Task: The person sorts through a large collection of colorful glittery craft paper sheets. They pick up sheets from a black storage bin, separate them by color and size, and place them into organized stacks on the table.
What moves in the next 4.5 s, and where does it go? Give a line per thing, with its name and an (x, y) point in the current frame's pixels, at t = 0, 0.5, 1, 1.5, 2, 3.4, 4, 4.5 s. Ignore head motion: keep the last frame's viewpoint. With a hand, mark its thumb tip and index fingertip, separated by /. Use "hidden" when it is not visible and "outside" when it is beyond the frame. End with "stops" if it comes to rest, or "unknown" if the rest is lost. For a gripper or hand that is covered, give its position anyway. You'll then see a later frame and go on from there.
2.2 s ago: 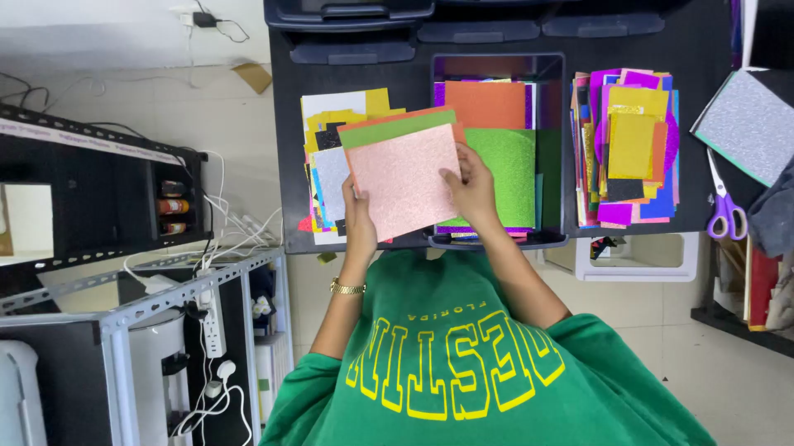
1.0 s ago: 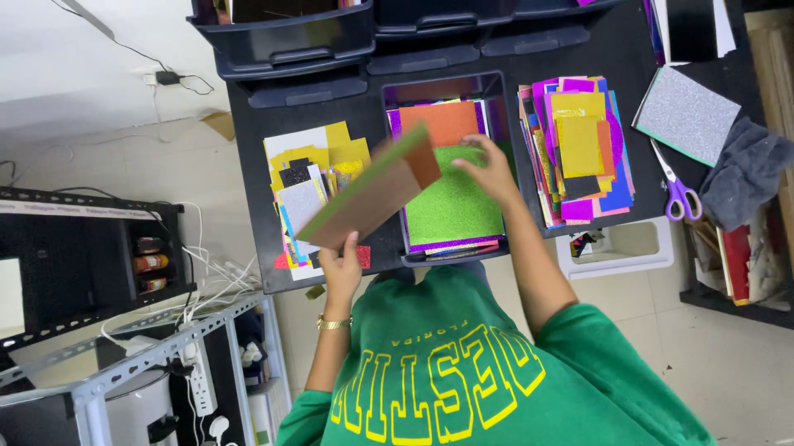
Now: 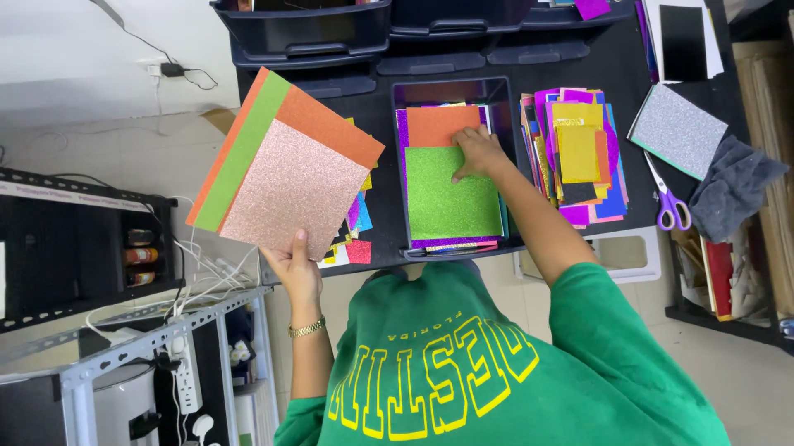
bundle of pink, orange and green sheets: (285, 171) (288, 174) (295, 180) (294, 162) (413, 155) (305, 165) (360, 187) (395, 218)
green glitter sheet: (454, 192) (453, 195) (453, 200) (526, 67) (480, 98) (242, 125) (329, 131) (374, 163)
orange sheet: (443, 128) (443, 128) (443, 128) (443, 128) hidden (454, 151) (537, 112) (404, 223)
left hand: (299, 229)/(263, 221) (300, 233)/(263, 224) (302, 237)/(265, 227) (299, 226)/(271, 207) (380, 199)/(352, 164) (317, 218)/(299, 202) (353, 223)/(327, 206) (353, 218)/(351, 215)
right hand: (452, 185)/(452, 145) (454, 187)/(450, 141) (474, 172)/(471, 136) (588, 100)/(595, 95) (510, 175)/(512, 138) (443, 184)/(474, 138) (559, 145)/(572, 125) (417, 195)/(400, 177)

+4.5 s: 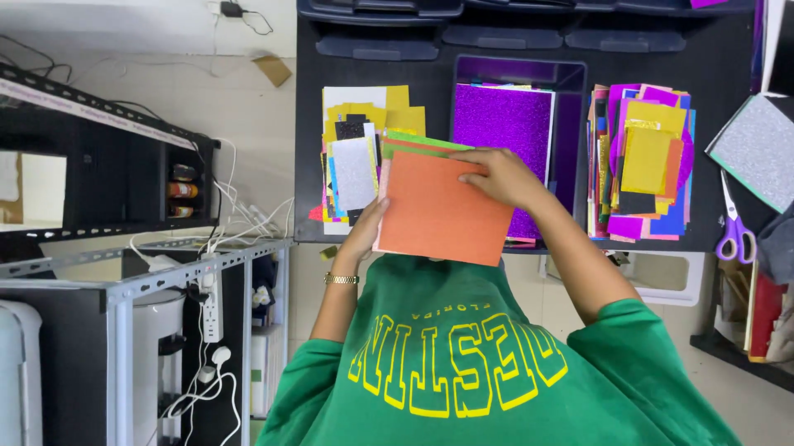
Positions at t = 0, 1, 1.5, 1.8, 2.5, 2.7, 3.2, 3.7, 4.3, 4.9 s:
bundle of pink, orange and green sheets: (434, 198) (442, 198) (362, 189) (365, 179) (403, 134) (460, 125) (662, 131) (723, 176) (654, 163) (697, 151)
green glitter sheet: (424, 139) hidden hidden hidden (364, 85) (429, 68) (664, 69) (733, 117) (705, 164) (743, 152)
orange sheet: (447, 208) (397, 193) (378, 187) (382, 175) (423, 141) (488, 130) (742, 128) outside (715, 152) (775, 136)
large purple glitter sheet: (501, 146) (501, 146) (527, 134) (557, 118) (789, 134) outside outside outside outside outside
left hand: (391, 191)/(389, 187) (412, 201)/(412, 195) (361, 208)/(347, 194) (367, 199)/(347, 181) (389, 185)/(364, 156) (440, 173)/(417, 141) (635, 172)/(605, 138) (698, 196)/(691, 152) (640, 127)/(658, 109) (671, 120)/(706, 78)
right hand: (462, 179)/(448, 157) (486, 195)/(498, 163) (521, 150)/(549, 132) (527, 159)/(554, 124) (744, 214)/outside outside outside outside outside outside

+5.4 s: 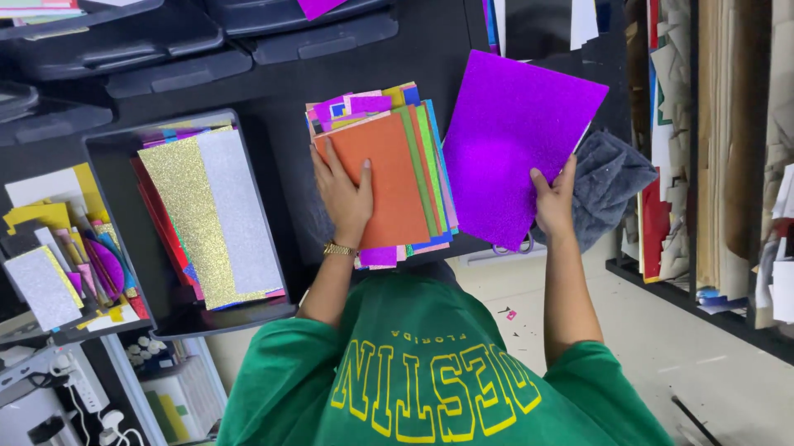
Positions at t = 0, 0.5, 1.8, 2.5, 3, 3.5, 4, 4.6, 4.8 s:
bundle of pink, orange and green sheets: (378, 180) (375, 175) (369, 176) (381, 193) (409, 210) (532, 188) (501, 172) (474, 170) (446, 188)
green glitter sheet: (431, 167) (426, 160) (420, 154) (433, 177) (469, 180) (579, 235) (545, 210) (520, 174) (470, 165)
orange sheet: (373, 182) (370, 177) (363, 181) (376, 197) (402, 213) (523, 183) (493, 167) (465, 170) (440, 184)
multicolored paper stack with yellow top: (382, 173) (378, 165) (358, 152) (358, 185) (356, 180) (356, 180) (411, 184) (386, 189) (379, 185)
left hand: (367, 162)/(326, 139) (363, 162)/(321, 138) (356, 165)/(311, 144) (365, 179)/(321, 147) (389, 205)/(341, 164) (426, 207)/(382, 159) (425, 211)/(382, 156) (363, 185)/(322, 162) (360, 186)/(321, 163)
right hand: (536, 165)/(567, 141) (522, 175)/(553, 155) (386, 134)/(408, 116) (450, 166)/(441, 172) (425, 220)/(440, 190) (528, 213)/(557, 209) (491, 198)/(511, 193) (470, 186)/(479, 172) (432, 197)/(436, 178)

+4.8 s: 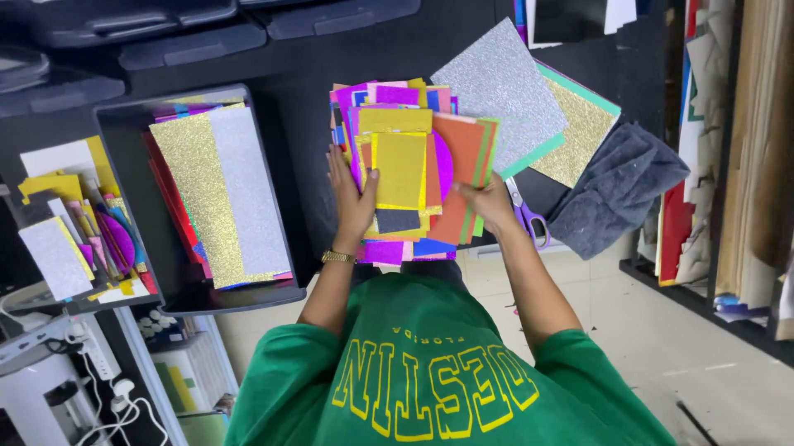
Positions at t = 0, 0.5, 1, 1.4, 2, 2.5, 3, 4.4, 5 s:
long silver glitter sheet: (248, 190) (248, 190) (248, 190) (248, 190) (248, 190) (248, 190) (257, 195) outside (94, 231)
wide gold glitter sheet: (200, 199) (200, 199) (200, 199) (200, 199) (200, 199) (200, 199) (200, 199) (227, 212) (174, 207)
silver and mint glitter sheets: (499, 99) (499, 99) (499, 99) (499, 99) (499, 99) (489, 104) (547, 123) (514, 152) (514, 152)
gold glitter sheet with mint backing: (574, 128) (574, 128) (574, 128) (574, 128) (574, 128) (574, 128) (518, 141) (432, 146) (432, 146)
multicolored paper stack with yellow top: (397, 171) (386, 175) (390, 175) (391, 177) (387, 172) (385, 175) (378, 186) stops
left hand: (376, 172)/(336, 146) (376, 175)/(335, 149) (364, 176)/(324, 150) (356, 190)/(328, 163) (349, 191)/(322, 165) (375, 212)/(334, 178) (248, 222)/(190, 224) outside (41, 280)/(8, 239)
right hand: (449, 187)/(455, 167) (412, 180)/(420, 153) (456, 186)/(446, 172) (445, 191)/(455, 170) (435, 182)/(441, 159) (473, 168)/(474, 137) (565, 181)/(545, 160) (236, 216)/(258, 186) (190, 248)/(197, 225)

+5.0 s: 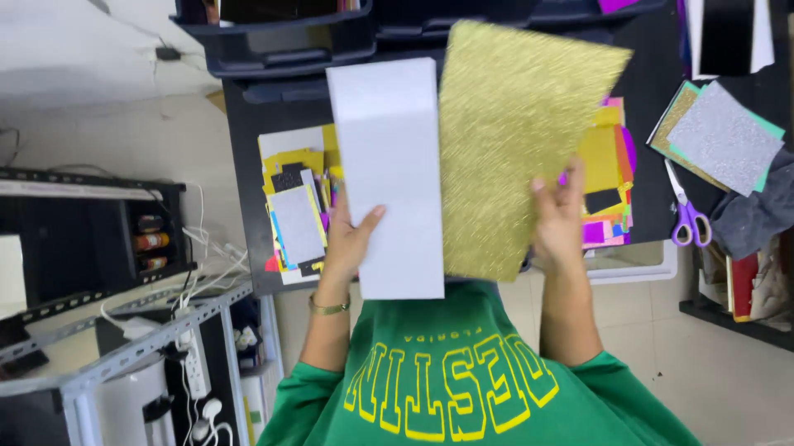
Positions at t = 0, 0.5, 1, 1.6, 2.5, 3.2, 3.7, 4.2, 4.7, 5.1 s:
long silver glitter sheet: (391, 180) (388, 199) (240, 245) (260, 224) (381, 191) (341, 212) (364, 233) (339, 236) (280, 186) (312, 189)
wide gold glitter sheet: (515, 146) (449, 189) (283, 205) (305, 187) (437, 148) (361, 196) (384, 222) (355, 217) (297, 157) (334, 168)
narrow gold glitter sheet: hidden hidden (426, 191) (418, 188) (538, 150) (322, 251) (332, 254) (305, 257) (240, 213) (260, 206)
large dark blue glitter sheet: hidden hidden (479, 175) (479, 175) (479, 175) (479, 175) (479, 175) (425, 180) (597, 230) (634, 129)
dark red foil sheet: hidden hidden (486, 231) (486, 231) (486, 231) (486, 231) (486, 231) (440, 207) (558, 265) (570, 247)
small red paper piece: hidden hidden hidden hidden hidden hidden (444, 229) (451, 226) (457, 200) (457, 200)
left hand: (383, 206)/(351, 171) (385, 220)/(341, 186) (255, 273)/(205, 259) (270, 256)/(221, 238) (376, 217)/(344, 182) (336, 264)/(285, 270) (347, 295)/(307, 283) (332, 300)/(292, 293) (297, 267)/(242, 265) (305, 267)/(255, 251)
right hand: (535, 178)/(565, 151) (465, 194)/(465, 167) (453, 189)/(462, 176) (438, 180)/(447, 169) (543, 191)/(566, 173) (473, 172)/(473, 164) (436, 155)/(460, 121) (462, 125)/(484, 125) (582, 109)/(589, 106) (764, 138)/outside

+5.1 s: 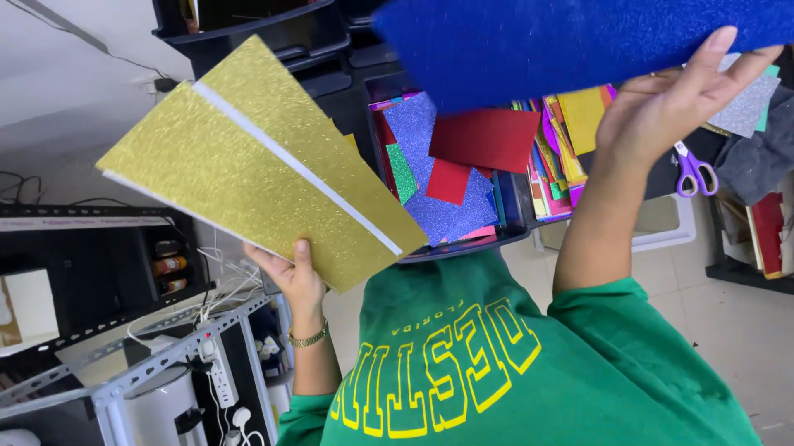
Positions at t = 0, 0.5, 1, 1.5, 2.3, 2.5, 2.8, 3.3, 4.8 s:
long silver glitter sheet: (298, 170) (432, 187) (385, 195) (219, 232) (195, 292) (208, 254) (217, 216) (201, 237) (187, 210)
wide gold glitter sheet: (316, 146) (456, 184) (405, 179) (230, 204) (199, 271) (212, 232) (224, 194) (206, 215) (191, 185)
narrow gold glitter sheet: (248, 188) (389, 190) (349, 206) (197, 260) (192, 327) (203, 286) (211, 247) (195, 266) (178, 240)
large dark blue glitter sheet: (571, 37) (481, 195) (354, 85) (119, 152) hidden hidden hidden hidden hidden
dark red foil sheet: (485, 139) (485, 139) (485, 139) (458, 131) (640, 22) (626, 72) (576, 129) stops
small red paper piece: (449, 180) (449, 180) (449, 180) (449, 180) (449, 180) (449, 180) (449, 180) (446, 175) (454, 144)
long light blue glitter sheet: (413, 136) (413, 136) (413, 136) (413, 136) (413, 136) (413, 136) (413, 136) (413, 136) (358, 87)
light blue glitter piece: (453, 213) (453, 213) (453, 213) (453, 213) (453, 213) (453, 213) (453, 213) (453, 213) (433, 163)
left hand: (297, 242)/(250, 233) (384, 228)/(355, 199) (373, 250)/(322, 225) (259, 287)/(196, 295) (217, 327)/(171, 364) (224, 285)/(171, 313) (239, 256)/(180, 278) (231, 281)/(171, 288) (231, 259)/(177, 265)
right hand: (727, 48)/(787, 32) (471, 110)/(465, 91) (404, 210)/(407, 169) (481, 131)/(464, 95) outside (651, 70)/(654, 57) (573, 126)/(593, 111) (448, 193)/(441, 131) (458, 121)/(424, 109)

